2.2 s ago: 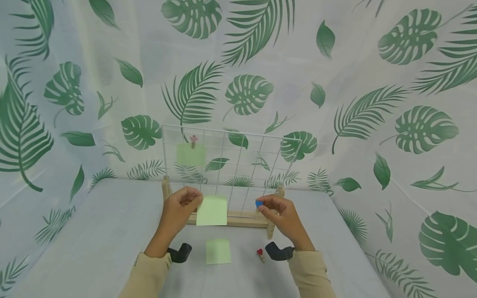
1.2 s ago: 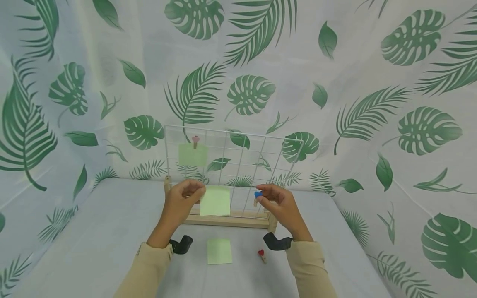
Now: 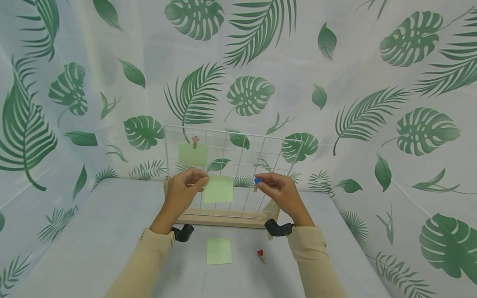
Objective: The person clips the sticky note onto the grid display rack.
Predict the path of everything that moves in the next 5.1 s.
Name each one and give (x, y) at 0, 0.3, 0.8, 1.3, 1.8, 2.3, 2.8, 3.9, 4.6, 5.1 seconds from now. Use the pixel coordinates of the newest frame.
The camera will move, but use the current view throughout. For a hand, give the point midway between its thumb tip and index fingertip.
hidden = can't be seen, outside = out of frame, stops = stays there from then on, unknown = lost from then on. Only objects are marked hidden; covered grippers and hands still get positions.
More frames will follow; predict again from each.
light green sticky note: (218, 190) (219, 188) (222, 184) (225, 181) (225, 177) (227, 173) (229, 168) (229, 163) stops
blue heart clothespin: (257, 183) (257, 182) (258, 179) (257, 175) (255, 173) (253, 171) (252, 167) (245, 156) (238, 147) (235, 146)
left hand: (216, 177) (218, 176) (220, 173) (223, 169) (224, 165) (225, 161) (227, 157) (228, 152) stops
right hand: (265, 181) (265, 181) (266, 177) (266, 173) (265, 170) (263, 170) (260, 165) (256, 155) (250, 145) (246, 144)

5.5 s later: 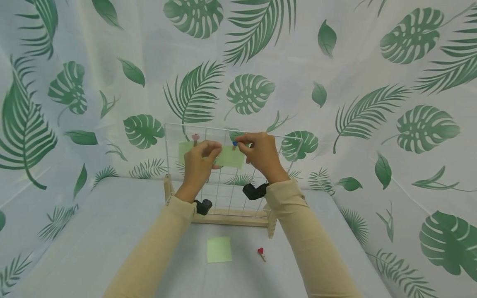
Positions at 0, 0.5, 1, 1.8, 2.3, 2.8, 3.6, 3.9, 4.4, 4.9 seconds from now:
left hand: (230, 148) (225, 149) (226, 154) (230, 166) (230, 170) (230, 175) (228, 183) (227, 185) (227, 190) (228, 194)
right hand: (245, 142) (253, 144) (257, 153) (259, 166) (259, 171) (259, 176) (262, 185) (262, 188) (263, 193) (266, 197)

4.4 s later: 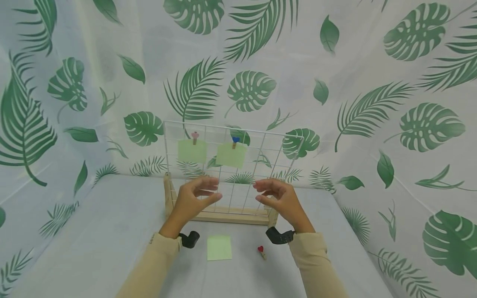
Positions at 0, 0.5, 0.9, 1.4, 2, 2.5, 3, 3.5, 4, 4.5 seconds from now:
left hand: (228, 188) (228, 192) (228, 198) (228, 203) (229, 209) (226, 212) (227, 217) (228, 220) (229, 223) (228, 227)
right hand: (264, 191) (266, 196) (267, 199) (269, 204) (270, 212) (271, 217) (272, 222) (274, 225) (274, 229) (274, 231)

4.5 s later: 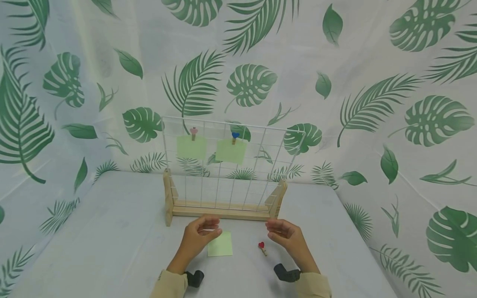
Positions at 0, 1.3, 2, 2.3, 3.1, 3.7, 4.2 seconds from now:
left hand: (229, 224) (223, 230) (219, 233) stops
right hand: (274, 228) (272, 237) (271, 242) (270, 242) (271, 247) (272, 243) (274, 238)

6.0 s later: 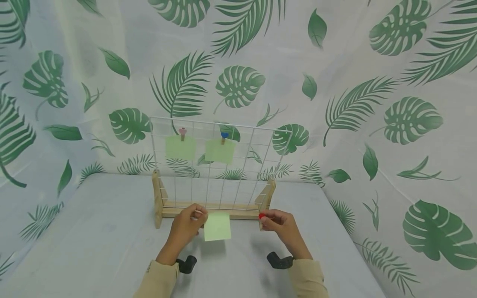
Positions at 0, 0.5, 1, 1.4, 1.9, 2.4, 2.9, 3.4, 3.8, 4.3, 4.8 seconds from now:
light green sticky note: (217, 227) (218, 222) (221, 218) (223, 212) (224, 207) (227, 203) (230, 198) (232, 192) (234, 189) (237, 186) (240, 182)
red heart clothespin: (261, 219) (262, 216) (263, 212) (263, 208) (264, 204) (266, 199) (267, 196) (268, 192) (268, 189) (268, 185) (269, 181)
left hand: (215, 214) (217, 209) (220, 204) (221, 199) (222, 194) (226, 189) (229, 184) (231, 179) (233, 176) (236, 172) (239, 169)
right hand: (268, 215) (268, 214) (269, 209) (270, 205) (271, 201) (273, 197) (274, 193) (275, 189) (276, 185) (276, 184) (277, 180)

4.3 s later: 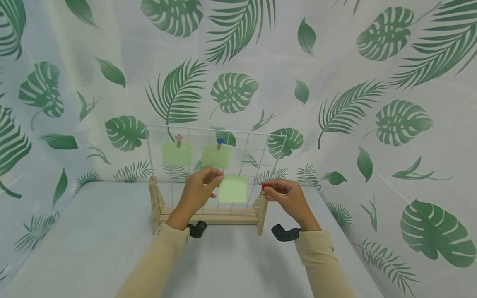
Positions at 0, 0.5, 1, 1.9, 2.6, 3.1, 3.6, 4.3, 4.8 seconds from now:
light green sticky note: (233, 190) (236, 186) (238, 181) (244, 176) (246, 170) (247, 168) (248, 166) (250, 163) (251, 161)
red heart clothespin: (264, 189) (265, 184) (265, 180) (266, 174) (267, 166) (267, 161) (264, 157) (262, 150) (258, 147)
left hand: (231, 176) (235, 173) (237, 168) (243, 162) (244, 157) (246, 155) (247, 154) (250, 151) (250, 149)
right hand: (272, 187) (273, 183) (273, 178) (274, 171) (276, 163) (276, 158) (273, 154) (273, 148) (268, 145)

